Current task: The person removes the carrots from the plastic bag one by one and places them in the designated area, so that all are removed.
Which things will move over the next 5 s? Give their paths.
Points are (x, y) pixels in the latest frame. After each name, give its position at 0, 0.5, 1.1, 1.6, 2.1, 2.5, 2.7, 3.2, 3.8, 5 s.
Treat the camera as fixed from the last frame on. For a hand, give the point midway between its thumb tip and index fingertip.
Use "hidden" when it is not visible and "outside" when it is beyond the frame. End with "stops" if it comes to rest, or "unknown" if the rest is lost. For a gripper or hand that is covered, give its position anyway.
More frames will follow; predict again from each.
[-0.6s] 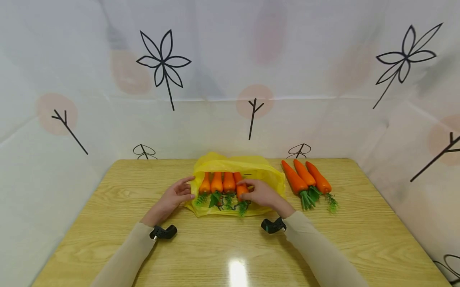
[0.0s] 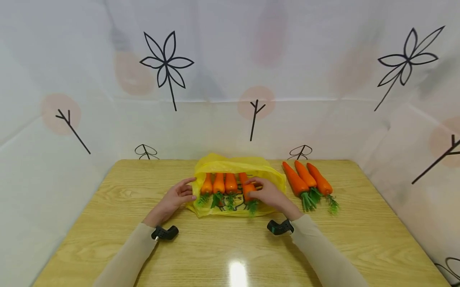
orange toy carrot with feathery leaves: (247, 188) (252, 187) (267, 193) (287, 195) (299, 188) (313, 180) (321, 177) (333, 177) (330, 179) (322, 180)
right hand: (252, 190) (258, 190) (277, 201) (301, 202) (317, 196) (331, 188) (338, 185) (347, 182) (343, 183) (335, 184)

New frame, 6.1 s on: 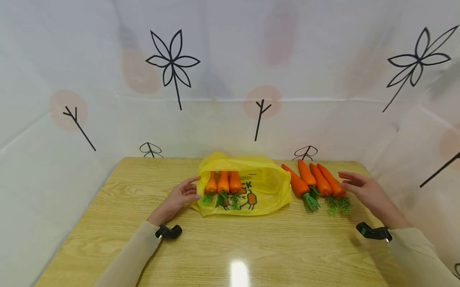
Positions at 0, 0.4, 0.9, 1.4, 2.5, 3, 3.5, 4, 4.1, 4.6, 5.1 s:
right hand: (347, 179) (329, 179) (303, 182) (279, 183) (246, 182) (241, 182) (237, 183) (239, 186) (240, 186) (247, 186) (251, 185)

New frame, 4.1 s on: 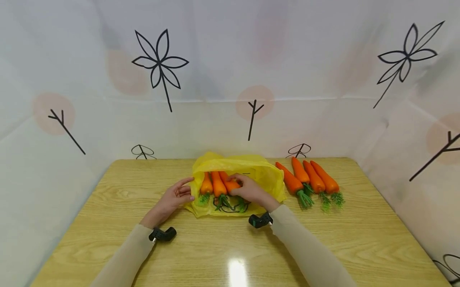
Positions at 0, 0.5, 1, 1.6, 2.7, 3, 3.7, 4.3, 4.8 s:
orange toy carrot with feathery leaves: (230, 183) (235, 184) (235, 184) (239, 186) (283, 185) (306, 180) (347, 177) (339, 181) (336, 180)
right hand: (234, 187) (242, 188) (246, 186) (253, 188) (303, 187) (327, 183) (360, 178) (355, 183) (350, 183)

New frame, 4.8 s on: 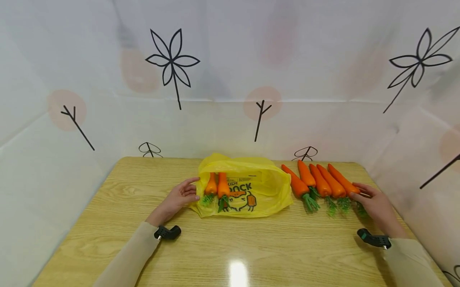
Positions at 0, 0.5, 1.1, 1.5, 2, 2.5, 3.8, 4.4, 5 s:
right hand: (358, 188) (362, 186) (356, 182) (331, 188) (299, 195) (271, 195) (228, 187) (227, 189) (229, 185)

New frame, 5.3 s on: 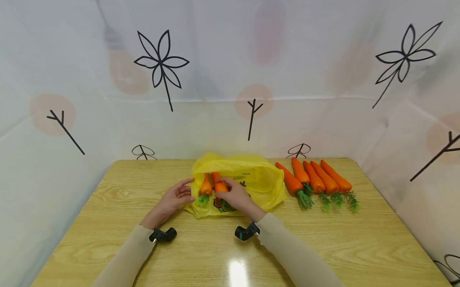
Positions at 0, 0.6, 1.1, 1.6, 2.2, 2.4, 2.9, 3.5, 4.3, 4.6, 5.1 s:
orange toy carrot with broad dark leaves: (219, 185) (225, 185) (229, 186) (235, 189) (243, 192) (250, 192) (267, 193) (290, 187) (314, 182) (328, 175) (346, 171)
right hand: (221, 188) (229, 185) (236, 188) (244, 193) (253, 196) (262, 196) (280, 196) (303, 192) (329, 185) (344, 177) (359, 174)

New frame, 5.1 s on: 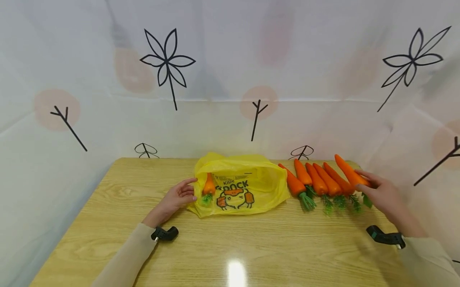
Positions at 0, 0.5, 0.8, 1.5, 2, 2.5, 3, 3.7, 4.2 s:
orange toy carrot with broad dark leaves: (352, 175) (354, 178) (351, 181) (345, 182) stops
right hand: (362, 177) (367, 180) (364, 184) (360, 185) (361, 184) (359, 181) (337, 179) (287, 191) (253, 192)

